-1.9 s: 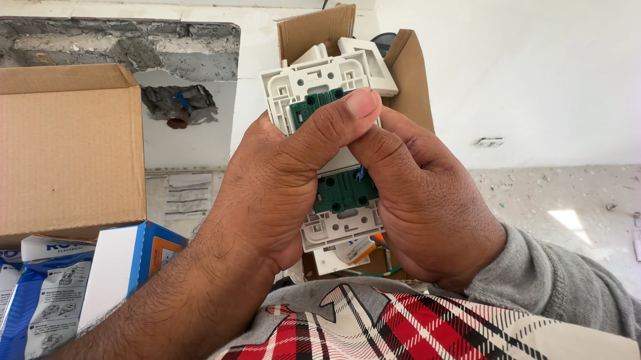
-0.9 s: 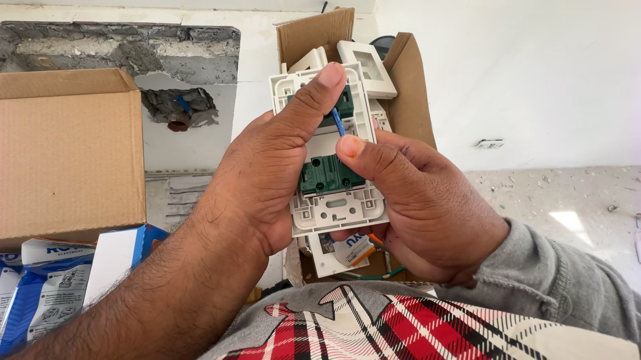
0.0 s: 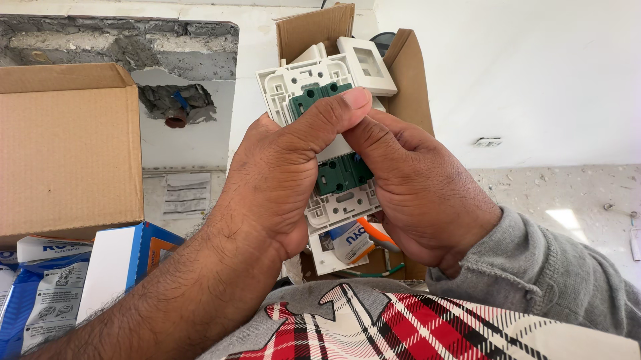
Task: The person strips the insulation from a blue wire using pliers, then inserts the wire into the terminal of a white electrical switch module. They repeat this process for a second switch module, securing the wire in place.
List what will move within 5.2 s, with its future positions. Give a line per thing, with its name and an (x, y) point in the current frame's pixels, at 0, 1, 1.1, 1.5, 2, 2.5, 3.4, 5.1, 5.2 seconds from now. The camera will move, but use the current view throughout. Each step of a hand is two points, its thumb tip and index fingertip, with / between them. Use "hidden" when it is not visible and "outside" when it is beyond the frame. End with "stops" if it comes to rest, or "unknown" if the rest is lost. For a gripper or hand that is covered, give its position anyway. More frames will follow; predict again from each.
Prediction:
white switch module with green terminals: (322, 143) (343, 153) (346, 150) (362, 167) (367, 164) (369, 156) (346, 149) (482, 130) (462, 124)
short bent blue wire: (357, 156) (364, 153) (362, 152) (352, 187) (366, 142) (369, 170) (358, 149) (505, 112) (488, 100)
left hand: (350, 101)/(354, 105) (354, 106)/(355, 105) (351, 104)/(350, 106) (368, 121)/(359, 123) (392, 144)/(377, 134) (372, 112)/(379, 122) (349, 115)/(349, 108) outside unknown
right hand: (363, 110)/(316, 125) (377, 146)/(331, 153) (378, 149)/(334, 151) (379, 159)/(337, 160) (392, 144)/(344, 158) (384, 135)/(337, 142) (364, 156)/(330, 133) (497, 122)/(453, 109) (484, 112)/(442, 93)

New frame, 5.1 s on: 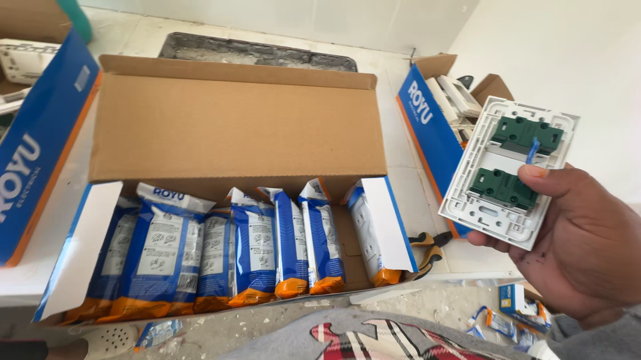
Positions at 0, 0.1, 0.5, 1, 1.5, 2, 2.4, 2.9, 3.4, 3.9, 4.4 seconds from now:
white switch module with green terminals: (511, 170) (493, 164) (417, 132) (366, 161) (343, 198) (336, 196) (333, 181) (338, 173) (338, 176) (296, 176) (319, 193)
short bent blue wire: (532, 155) (516, 145) (438, 111) (380, 143) (366, 199) (355, 190) (365, 183) (364, 172) (362, 161) (435, 135) hidden
right hand: (525, 164)/(481, 150) (513, 155)/(472, 136) (445, 127)/(403, 111) (390, 146)/(352, 150) (358, 170)/(344, 185) (368, 178)/(348, 192) (372, 153)/(354, 167) (374, 146)/(354, 159) (365, 171)/(350, 178) (440, 140)/(419, 149) (442, 189)/(439, 185)

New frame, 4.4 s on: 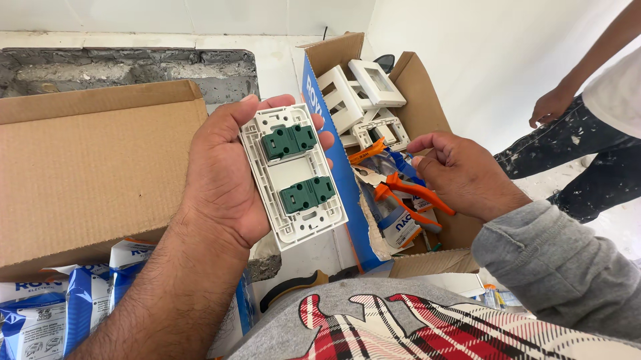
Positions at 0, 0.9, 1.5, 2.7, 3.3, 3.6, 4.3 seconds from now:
white switch module with green terminals: (293, 174) (294, 192) (283, 185) (272, 186) stops
orange-handled pliers: (401, 191) (392, 179) (388, 191) (383, 119) (397, 127) stops
empty blue and orange plastic wrapper: (389, 202) (389, 202) (386, 204) (388, 175) (394, 178) (394, 178) (389, 153)
left hand: (250, 99)/(293, 98) (261, 116)/(297, 119) (245, 109)/(280, 112) (237, 116)/(265, 120) (236, 114)/(267, 117) (240, 117)/(270, 120) (241, 117)/(269, 119)
right hand: (415, 161)/(411, 157) (383, 235)/(387, 199) (394, 199)/(408, 169) (372, 135)/(393, 136) (442, 130)/(428, 114) (428, 140)/(432, 115) (393, 221)/(381, 210)

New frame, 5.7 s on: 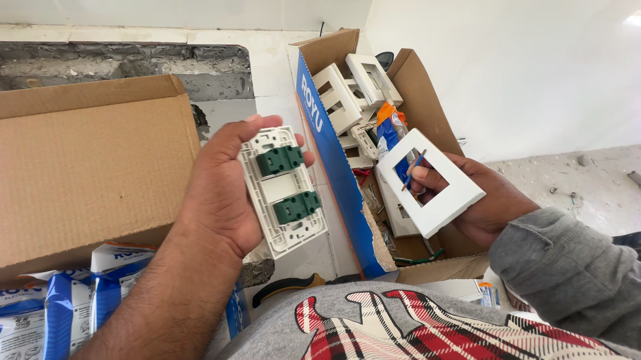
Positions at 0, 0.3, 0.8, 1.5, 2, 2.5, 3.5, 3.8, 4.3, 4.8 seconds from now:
white switch module with green terminals: (283, 190) (326, 196) (369, 221) (338, 210) (309, 184) (305, 181) (316, 187) (313, 182) (292, 163) (326, 136)
short bent blue wire: (414, 170) (407, 185) hidden hidden hidden hidden hidden hidden hidden (384, 233)
short straight blue wire: hidden hidden hidden hidden hidden hidden hidden (370, 206) (351, 213) (400, 120)
empty blue and orange plastic wrapper: (391, 132) (391, 132) (391, 132) (420, 163) (398, 189) stops
white faceplate with one large opening: (431, 182) (419, 198) (427, 195) (394, 232) stops
white slotted faceplate: (399, 208) (399, 208) (399, 208) (399, 208) (387, 212) (412, 61) (388, 119) stops
left hand: (258, 120)/(280, 119) (316, 121)/(339, 121) (402, 166)/(415, 180) (354, 135)/(374, 159) (294, 94)/(331, 126) (284, 92)/(324, 118) (288, 99)/(329, 123) (283, 96)/(325, 118) (252, 71)/(304, 96) (279, 31)/(347, 59)
right hand: (416, 169)/(411, 172) (411, 183)/(401, 183) (413, 191)/(399, 179) (436, 161)/(432, 176) (374, 187)/(357, 159) (449, 70)/(462, 58) (378, 199)/(382, 194) (377, 216)/(383, 221) (349, 209)/(347, 220) (418, 128)/(411, 135)

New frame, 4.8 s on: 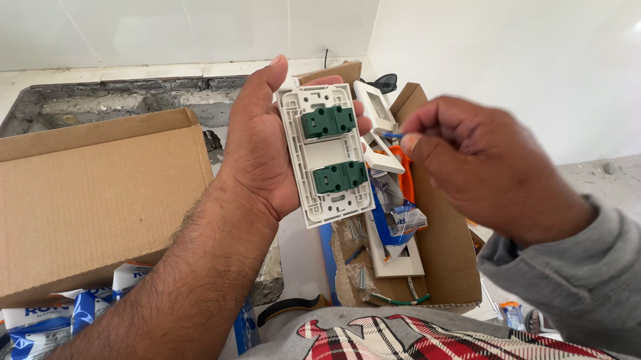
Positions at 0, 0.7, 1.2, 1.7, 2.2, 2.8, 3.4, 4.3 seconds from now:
white switch module with green terminals: (325, 154) (337, 162) (339, 164) (336, 164) (331, 160) (342, 163) (324, 166) (328, 177)
short straight blue wire: (397, 136) (391, 127) (389, 129) (385, 132) (367, 135) (367, 140) (366, 149) (362, 155)
left hand: (277, 61)/(343, 81) (290, 71)/(354, 85) (290, 71)/(354, 88) (290, 69)/(353, 87) (298, 60)/(341, 74) (336, 78)/(358, 75) (310, 63)/(345, 96) (342, 76)/(355, 90)
right hand: (414, 143)/(408, 150) (394, 132)/(399, 134) (387, 138)/(393, 134) (380, 140)/(391, 135) (372, 134)/(382, 141) (370, 128)/(368, 165) (378, 158)/(385, 153) (374, 153)/(376, 179)

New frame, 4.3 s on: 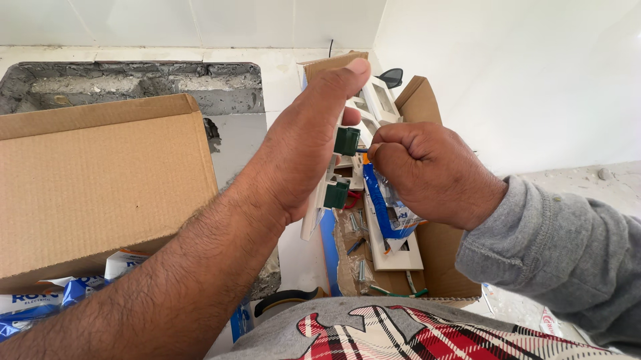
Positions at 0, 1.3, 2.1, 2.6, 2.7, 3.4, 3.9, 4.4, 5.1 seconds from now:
white switch module with green terminals: (330, 172) (334, 164) (315, 134) (332, 152) (334, 156) (264, 143) (267, 167) (251, 164) (209, 130)
short straight blue wire: (366, 151) (368, 151) (368, 120) (381, 132) (382, 135) (309, 110) (311, 135) (297, 129) (251, 77)
orange-handled pliers: (411, 181) (411, 181) (411, 181) (411, 181) (411, 181) (411, 181) (394, 150) (419, 127) (468, 74)
white slotted faceplate: (375, 137) (375, 137) (375, 137) (375, 137) (375, 137) (375, 137) (375, 137) (365, 107) (343, 132)
left hand: (352, 69)/(361, 85) (344, 61)/(367, 93) (318, 33)/(338, 68) (321, 52)/(350, 90) (319, 54)/(350, 92) (229, 44)/(273, 79) (230, 69)/(276, 99) (203, 66)/(256, 94) (112, 7)/(200, 38)
right hand: (378, 149)/(379, 176) (380, 152)/(395, 165) (411, 128)/(402, 117) (391, 142)/(410, 133) (391, 142)/(412, 132) (429, 154)/(430, 168) (382, 173)/(402, 178) (432, 111)/(421, 118) (524, 87)/(503, 140)

